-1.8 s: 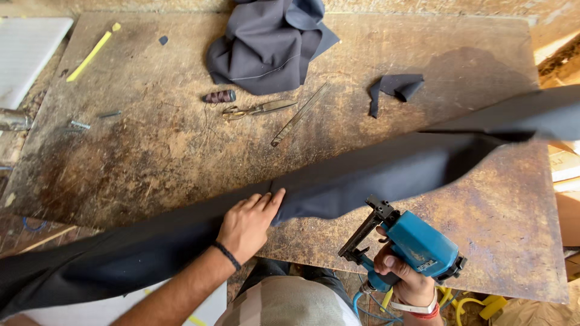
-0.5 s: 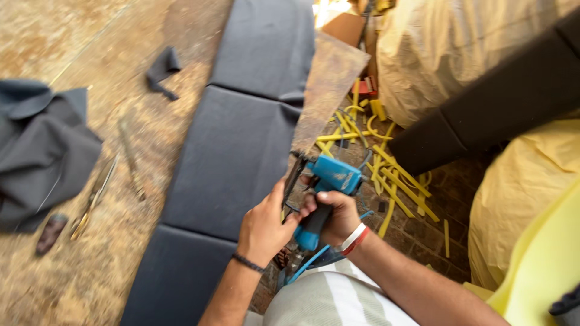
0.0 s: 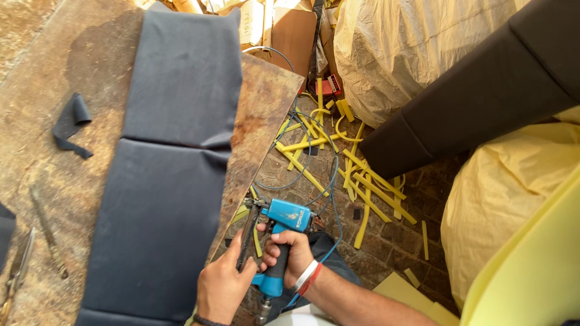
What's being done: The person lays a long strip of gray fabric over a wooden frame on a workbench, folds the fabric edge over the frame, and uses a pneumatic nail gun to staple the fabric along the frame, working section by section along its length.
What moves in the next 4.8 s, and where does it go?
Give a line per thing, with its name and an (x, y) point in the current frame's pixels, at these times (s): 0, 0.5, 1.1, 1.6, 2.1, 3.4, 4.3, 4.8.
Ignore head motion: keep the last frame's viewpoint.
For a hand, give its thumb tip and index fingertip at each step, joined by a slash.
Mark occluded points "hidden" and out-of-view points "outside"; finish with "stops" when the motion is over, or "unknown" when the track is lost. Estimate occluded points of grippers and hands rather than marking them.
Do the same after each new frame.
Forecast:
blue pneumatic staple gun: (279, 231) (277, 217) (167, 231) outside outside outside outside outside
left hand: (252, 261)/(239, 228) (260, 259)/(253, 255) outside/(195, 322) outside outside outside outside outside
right hand: (276, 234)/(259, 227) (274, 224)/(253, 221) (171, 233)/(150, 240) outside outside outside outside outside

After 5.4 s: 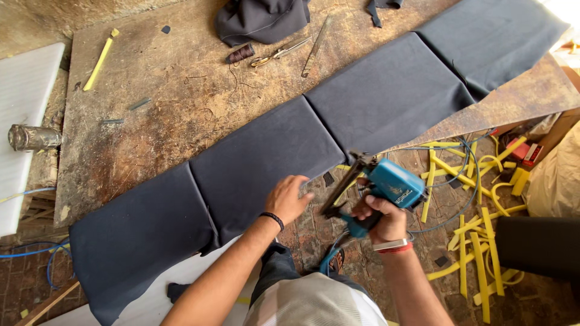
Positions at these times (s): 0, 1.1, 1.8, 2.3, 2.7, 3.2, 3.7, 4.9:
long wooden panel covered in gray fabric: (326, 129) (330, 90) (331, 96) (329, 95) (340, 84) (334, 88) (304, 98) (319, 97)
blue pneumatic staple gun: (385, 190) (400, 115) (399, 112) (399, 112) (399, 112) (399, 112) (399, 112) (392, 107)
left hand: (308, 194)/(305, 184) (275, 139)/(273, 108) (332, 87)/(331, 55) (330, 80)/(334, 46) (334, 68)/(339, 62) (330, 69)/(327, 69) (296, 59)/(305, 78) (321, 76)/(314, 56)
right hand: (372, 201)/(362, 183) (390, 130)/(401, 102) (347, 84)/(347, 91) (346, 94)/(340, 98) (384, 67)/(379, 76) (343, 62)/(342, 81) (310, 68)/(306, 70) (375, 126)/(389, 108)

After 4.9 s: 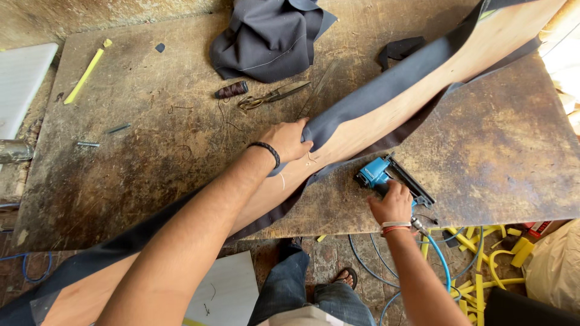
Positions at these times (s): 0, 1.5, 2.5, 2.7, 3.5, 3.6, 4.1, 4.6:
long wooden panel covered in gray fabric: (310, 156) (305, 160) (315, 181) (327, 175) (339, 183) (343, 183) (387, 174) (376, 183)
blue pneumatic staple gun: (388, 181) (329, 171) (436, 204) (458, 188) (519, 140) stops
left hand: (310, 146)/(306, 119) (302, 158)/(289, 133) (390, 131)/(393, 87) (409, 109)/(412, 84) (374, 180)/(386, 134) (375, 181)/(395, 132) (438, 170)/(449, 121) (450, 127)/(459, 116)
right hand: (368, 196)/(385, 179) (320, 187)/(324, 183) (423, 220)/(451, 200) (445, 202)/(466, 182) (462, 91)/(468, 76) (448, 111)/(451, 99) (502, 138)/(496, 141) (469, 170)/(468, 172)

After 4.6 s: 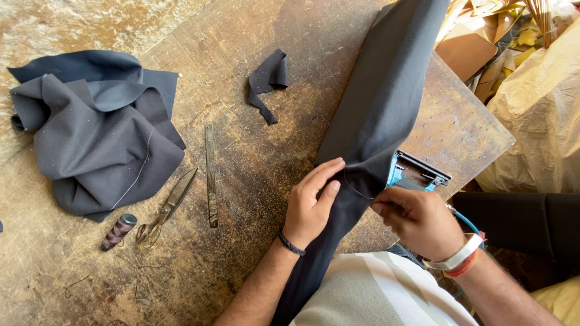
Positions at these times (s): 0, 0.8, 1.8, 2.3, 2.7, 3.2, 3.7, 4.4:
long wooden panel covered in gray fabric: (304, 285) (303, 288) (305, 281) (303, 275) (304, 273) (278, 271) (233, 301) (245, 276)
left hand: (339, 181)/(342, 161) (337, 168)/(341, 158) (352, 180)/(351, 165) (366, 175)/(369, 167) (371, 181)/(360, 185) (346, 205)/(349, 178) (289, 176)/(271, 147) (313, 160)/(275, 124)
right hand: (377, 208)/(378, 204) (401, 175)/(399, 180) (377, 186)/(383, 182) (403, 179)/(409, 181) (433, 154)/(420, 160) (352, 171)/(352, 179) (303, 148)/(311, 160) (302, 150)/(295, 152)

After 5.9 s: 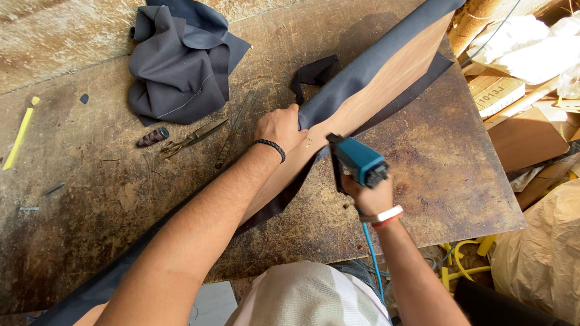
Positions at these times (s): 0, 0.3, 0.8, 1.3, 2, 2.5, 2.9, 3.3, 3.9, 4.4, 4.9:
long wooden panel covered in gray fabric: (222, 213) (226, 210) (222, 210) (224, 213) (226, 205) (224, 207) (226, 205) (227, 208) (191, 245) (274, 170) (265, 153)
blue pneumatic staple gun: (355, 163) (330, 154) (333, 153) (367, 169) (352, 158) (326, 150) (354, 163) (357, 183) (357, 183) (357, 183) (368, 178)
left hand: (304, 133)/(293, 117) (289, 123)/(289, 120) (291, 128)/(287, 118) (306, 143)/(287, 121) (292, 137)/(288, 118) (292, 132)/(287, 119) (295, 134)/(289, 119) (303, 136)/(297, 113) (183, 262)/(168, 238) (280, 176)/(263, 165) (277, 145)/(262, 127)
right hand: (348, 181)/(350, 162) (323, 167)/(323, 158) (322, 165)/(325, 157) (356, 184)/(370, 170) (342, 173)/(346, 160) (319, 163)/(324, 158) (348, 180)/(361, 163) (335, 167)/(337, 157) (268, 191)/(265, 174) (355, 131)/(361, 100) (371, 200)/(374, 183)

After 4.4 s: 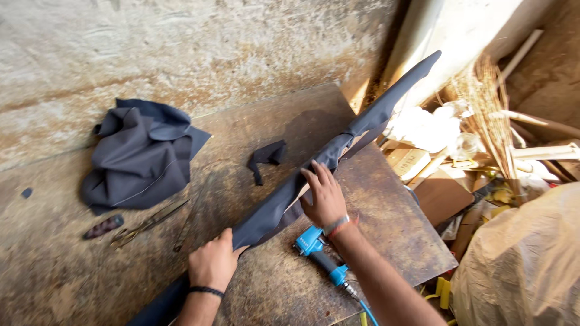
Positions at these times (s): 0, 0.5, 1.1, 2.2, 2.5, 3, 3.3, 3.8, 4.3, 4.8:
long wooden panel covered in gray fabric: (237, 243) (229, 228) (120, 295) (155, 290) (92, 321) (148, 306) (131, 307) (88, 320) (152, 304) (149, 296)
blue pneumatic staple gun: (321, 254) (321, 241) (243, 269) outside stops
left hand: (243, 248)/(226, 240) (238, 219)/(224, 205) (125, 294)/(108, 280) outside outside outside outside outside outside outside
right hand: (304, 200)/(304, 176) (328, 263)/(328, 246) (260, 291)/(260, 274) outside outside outside outside outside outside outside

